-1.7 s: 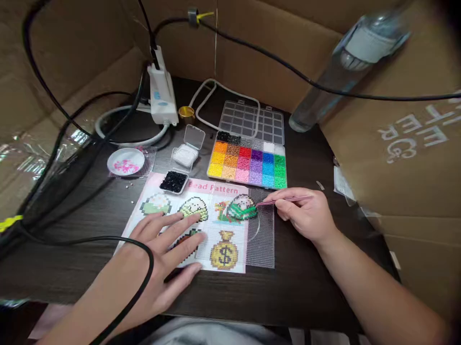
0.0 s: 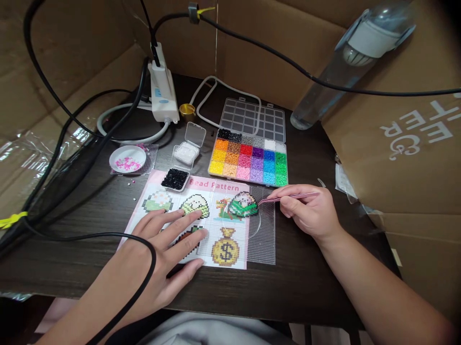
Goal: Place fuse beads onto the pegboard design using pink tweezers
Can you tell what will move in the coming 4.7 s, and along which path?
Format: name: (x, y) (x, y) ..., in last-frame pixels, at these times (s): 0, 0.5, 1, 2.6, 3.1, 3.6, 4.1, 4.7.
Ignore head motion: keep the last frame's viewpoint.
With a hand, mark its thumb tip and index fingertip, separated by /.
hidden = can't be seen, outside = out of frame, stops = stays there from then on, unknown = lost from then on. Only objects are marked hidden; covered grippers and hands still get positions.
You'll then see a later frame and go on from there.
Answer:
pink tweezers: (288, 197) (288, 194) (288, 196) hidden (292, 192) (292, 190) (302, 182) (308, 188)

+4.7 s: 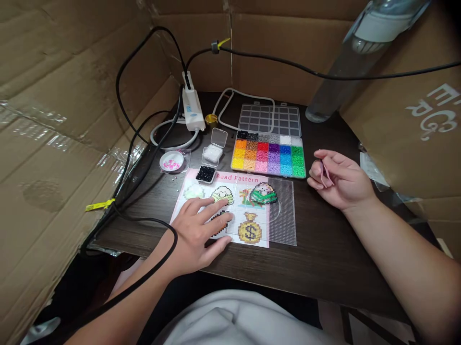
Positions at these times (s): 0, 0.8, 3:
left hand: (221, 233)/(232, 218) (219, 232)/(232, 217) (203, 225)/(176, 250)

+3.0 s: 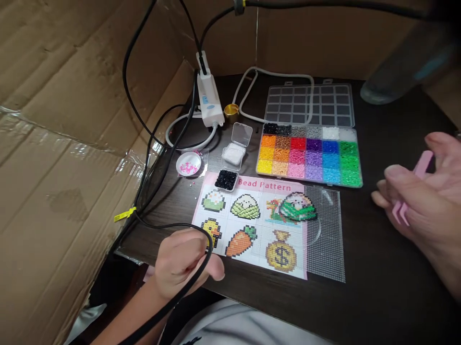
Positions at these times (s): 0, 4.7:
left hand: (226, 251)/(197, 276) (184, 224)/(180, 256)

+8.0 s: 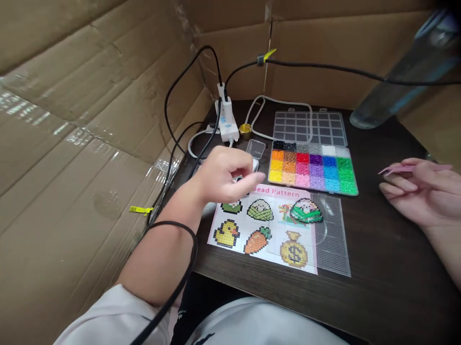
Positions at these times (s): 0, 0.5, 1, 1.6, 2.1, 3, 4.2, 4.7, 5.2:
pink tweezers: (413, 169) (404, 173) (403, 173) (401, 174) (394, 172) (393, 166) (385, 166) (389, 170) (392, 170)
left hand: (262, 176)/(238, 185) (241, 212)/(230, 208) (241, 214)/(229, 209) (246, 215)/(230, 207) (244, 213)/(229, 206) (237, 203)/(222, 199) (244, 206)/(225, 199) (246, 213)/(231, 205) (245, 212)/(230, 205)
right hand: (395, 169)/(406, 165) (385, 170)/(394, 171) (385, 172)/(391, 171) (383, 174)/(392, 172) (381, 170)/(392, 168) (364, 162)/(364, 167) (353, 160)/(357, 165) (354, 164)/(365, 170) (358, 160)/(363, 170)

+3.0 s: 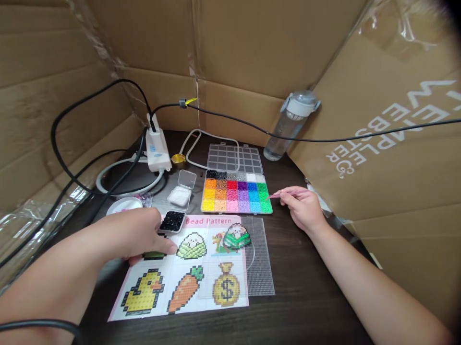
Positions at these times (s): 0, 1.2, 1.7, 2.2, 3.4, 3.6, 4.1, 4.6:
pink tweezers: (290, 194) (286, 194) (289, 196) (290, 196) (285, 195) (286, 194) (288, 198) (260, 233)
left hand: (170, 248)/(147, 248) (178, 250)/(151, 247) (179, 260)/(162, 253) (178, 259)/(160, 253) (180, 252)/(152, 250) (182, 251)/(153, 249) (183, 253)/(154, 249) (182, 252)/(158, 250)
right hand: (273, 192)/(276, 195) (267, 191)/(272, 193) (269, 193)/(279, 196) (270, 190)/(277, 196) (269, 191)/(273, 195) (270, 192)/(274, 195) (272, 195)/(279, 199) (239, 236)/(240, 238)

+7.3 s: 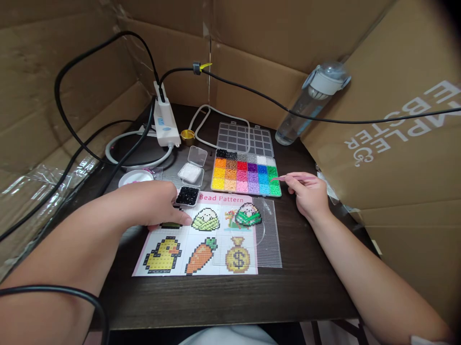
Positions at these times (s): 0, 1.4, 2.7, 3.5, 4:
pink tweezers: (295, 179) (299, 179) (298, 179) (275, 207) (270, 211)
right hand: (279, 175)/(283, 178) (283, 174)/(288, 180) (281, 174)/(285, 178) (255, 205)/(259, 208) (249, 215)/(251, 215)

